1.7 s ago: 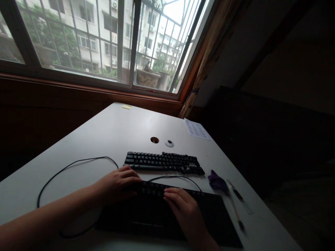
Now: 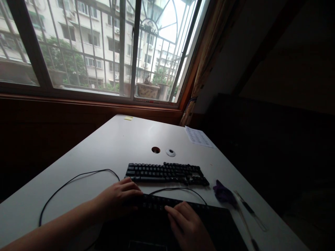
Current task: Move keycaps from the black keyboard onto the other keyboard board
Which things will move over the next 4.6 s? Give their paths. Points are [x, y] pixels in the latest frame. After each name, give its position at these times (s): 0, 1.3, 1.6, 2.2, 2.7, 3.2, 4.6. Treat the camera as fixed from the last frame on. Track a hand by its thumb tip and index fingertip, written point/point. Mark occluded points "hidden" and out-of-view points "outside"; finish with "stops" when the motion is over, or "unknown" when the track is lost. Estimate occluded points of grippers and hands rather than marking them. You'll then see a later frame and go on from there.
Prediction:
black keycap: [165, 164] [165, 164] [165, 164] [165, 164] [165, 163] [165, 162] [173, 210]
right hand: [173, 215]/[164, 209] [173, 215]/[164, 209] [173, 215]/[163, 210] [177, 176]/[173, 177] [165, 162]/[164, 161] [164, 161]/[163, 160] [176, 213]/[173, 212]

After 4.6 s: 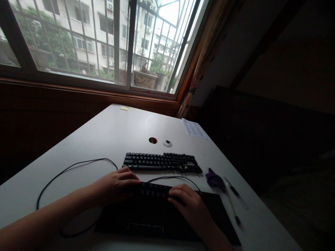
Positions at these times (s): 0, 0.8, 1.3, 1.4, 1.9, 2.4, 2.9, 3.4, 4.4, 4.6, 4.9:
right hand: [172, 197]/[170, 196] [171, 201]/[167, 202] [173, 202]/[166, 201] [173, 202]/[167, 197] [174, 200]/[168, 201] [175, 161]/[171, 159] [168, 155]/[164, 154] [168, 156]/[164, 154] [167, 150]/[165, 150] [166, 151]/[164, 150] [164, 151]/[162, 151]

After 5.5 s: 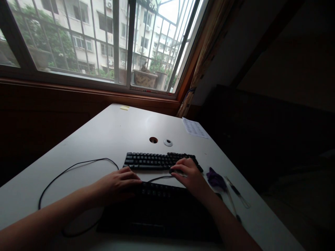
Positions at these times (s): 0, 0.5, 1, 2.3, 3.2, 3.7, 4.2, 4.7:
black keycap: [171, 171] [175, 195] stops
right hand: [173, 173]/[171, 170] [179, 198]/[175, 195] [178, 198]/[174, 195] [182, 204]/[174, 195] [181, 201]/[173, 197] [185, 197]/[176, 194] [176, 158]/[173, 158] [172, 155]/[168, 154]

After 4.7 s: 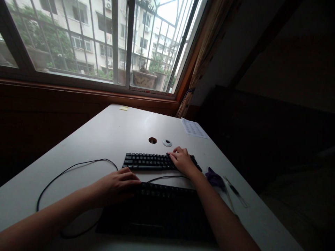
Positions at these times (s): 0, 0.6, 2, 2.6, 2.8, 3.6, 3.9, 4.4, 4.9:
black keycap: [168, 154] [163, 152] [178, 177] [180, 197] stops
right hand: [171, 156]/[167, 154] [166, 152]/[163, 151] [180, 178]/[176, 176] [183, 198]/[178, 196] [182, 198]/[178, 195] [183, 198]/[178, 193] [183, 197]/[177, 193] [184, 198]/[178, 194] [183, 200]/[177, 193]

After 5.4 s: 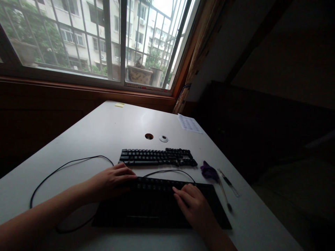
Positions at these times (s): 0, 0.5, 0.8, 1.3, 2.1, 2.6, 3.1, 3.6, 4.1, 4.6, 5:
black keycap: [168, 149] [168, 149] [168, 149] [168, 149] [168, 149] [162, 147] [161, 147] [163, 144] [180, 179] [183, 191] [182, 190]
right hand: [178, 194]/[173, 190] [179, 195]/[173, 191] [180, 194]/[173, 190] [184, 181]/[177, 174] [173, 150]/[169, 145] [167, 147]/[162, 142] [164, 146]/[161, 145] [164, 147]/[162, 145] [183, 180]/[180, 177] [186, 192]/[181, 188] [185, 191]/[179, 189]

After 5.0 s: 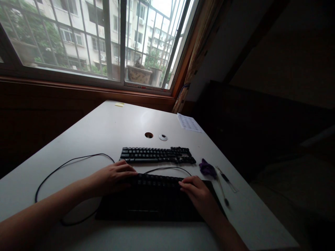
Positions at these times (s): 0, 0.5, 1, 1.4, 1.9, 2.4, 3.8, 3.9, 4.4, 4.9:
black keyboard base with cable: [159, 199] [159, 199] [159, 199] [159, 199] [159, 199] [159, 199] [159, 199] [159, 199] [159, 199] [152, 200]
left hand: [129, 184]/[139, 177] [128, 184]/[139, 177] [129, 184]/[139, 177] [128, 185]/[139, 176] [129, 184]/[139, 176] [129, 184]/[139, 177] [129, 184]/[138, 177] [128, 184]/[138, 177] [127, 184]/[138, 178] [116, 180]/[132, 173]
right hand: [184, 186]/[178, 185] [184, 187]/[178, 185] [184, 186]/[178, 185] [183, 187]/[178, 185] [184, 185]/[181, 184] [184, 188]/[178, 187] [187, 192]/[180, 184] [187, 192]/[180, 185] [213, 181]/[206, 173] [208, 187]/[202, 182]

